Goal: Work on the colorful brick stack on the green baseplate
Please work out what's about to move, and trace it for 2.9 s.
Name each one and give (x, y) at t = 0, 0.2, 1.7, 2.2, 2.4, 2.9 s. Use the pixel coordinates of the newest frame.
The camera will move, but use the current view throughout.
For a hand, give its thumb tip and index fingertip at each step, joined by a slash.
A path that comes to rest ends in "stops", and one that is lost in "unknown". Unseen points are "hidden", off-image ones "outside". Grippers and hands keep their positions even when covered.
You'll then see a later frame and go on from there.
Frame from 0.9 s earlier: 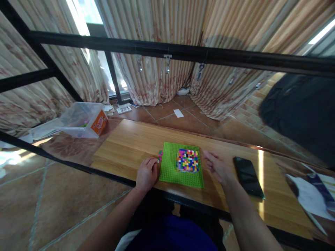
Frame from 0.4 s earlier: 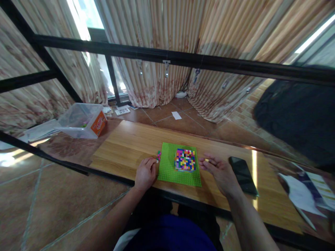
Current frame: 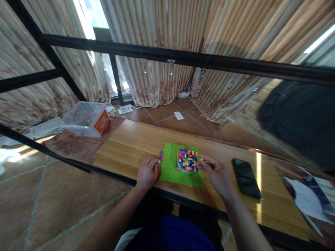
small yellow brick: (202, 160) (193, 158) hidden hidden hidden hidden
right hand: (200, 160)/(197, 157) (193, 159)/(190, 155) (184, 156)/(178, 157) (178, 157)/(172, 155) (167, 155)/(162, 156) (162, 155)/(158, 154)

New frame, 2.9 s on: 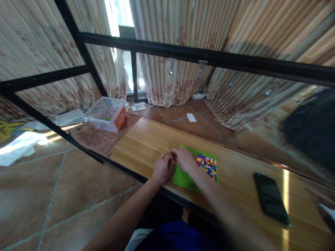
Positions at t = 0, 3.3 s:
left hand: (173, 161)/(174, 162) (210, 232)/(200, 231)
right hand: (177, 157)/(172, 155) (283, 198)/(284, 195)

